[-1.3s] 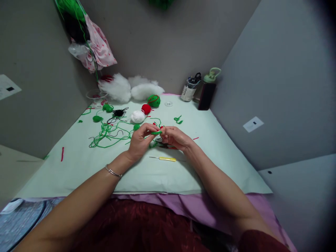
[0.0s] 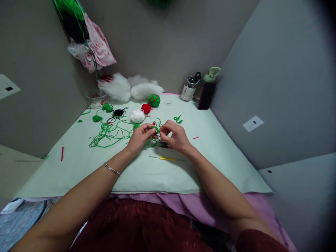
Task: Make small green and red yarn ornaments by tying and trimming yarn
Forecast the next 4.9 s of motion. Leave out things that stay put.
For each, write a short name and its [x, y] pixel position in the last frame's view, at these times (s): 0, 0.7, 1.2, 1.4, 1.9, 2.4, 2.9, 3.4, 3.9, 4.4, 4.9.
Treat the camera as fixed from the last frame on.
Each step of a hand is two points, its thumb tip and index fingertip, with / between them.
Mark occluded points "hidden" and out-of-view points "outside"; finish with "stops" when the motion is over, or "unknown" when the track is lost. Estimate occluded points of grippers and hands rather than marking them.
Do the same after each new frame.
right hand: [161, 132]/[161, 135] [157, 132]/[159, 137] [162, 130]/[161, 133] [161, 128]/[161, 133] [158, 130]/[157, 132] [157, 133]/[157, 137] [163, 128]/[163, 132] [168, 124]/[163, 117] [163, 129]/[158, 124] stops

